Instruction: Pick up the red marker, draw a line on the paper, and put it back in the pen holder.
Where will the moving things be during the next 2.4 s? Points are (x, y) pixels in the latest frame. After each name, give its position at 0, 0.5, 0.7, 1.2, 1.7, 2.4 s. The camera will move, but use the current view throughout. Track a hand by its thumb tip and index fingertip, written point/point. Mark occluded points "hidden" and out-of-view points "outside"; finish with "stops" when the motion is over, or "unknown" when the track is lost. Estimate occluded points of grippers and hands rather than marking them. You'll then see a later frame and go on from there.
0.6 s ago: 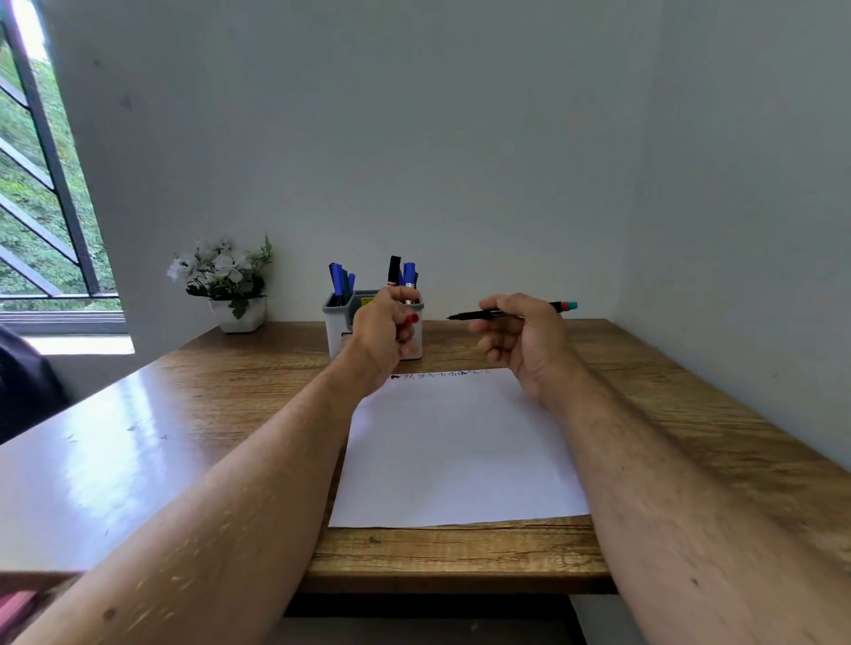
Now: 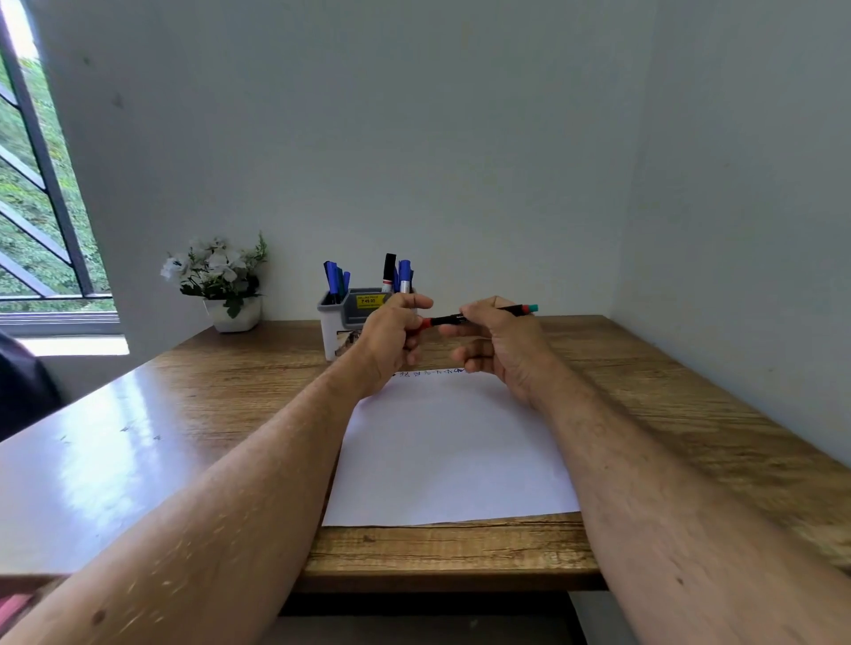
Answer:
red marker with black barrel: (481, 315) (459, 303) (453, 310) (447, 314) (428, 309) (379, 256)
red marker cap: (423, 323) (418, 292) (415, 300) (413, 299) (396, 282) (356, 224)
left hand: (411, 329)/(429, 310) (405, 292)/(407, 283) (401, 295)/(404, 289) (405, 296)/(404, 284) (429, 299)/(397, 267) (381, 249)/(354, 240)
right hand: (461, 309)/(463, 315) (471, 301)/(468, 302) (466, 306)/(463, 314) (466, 315)/(463, 322) (447, 309)/(443, 323) (449, 340)/(433, 343)

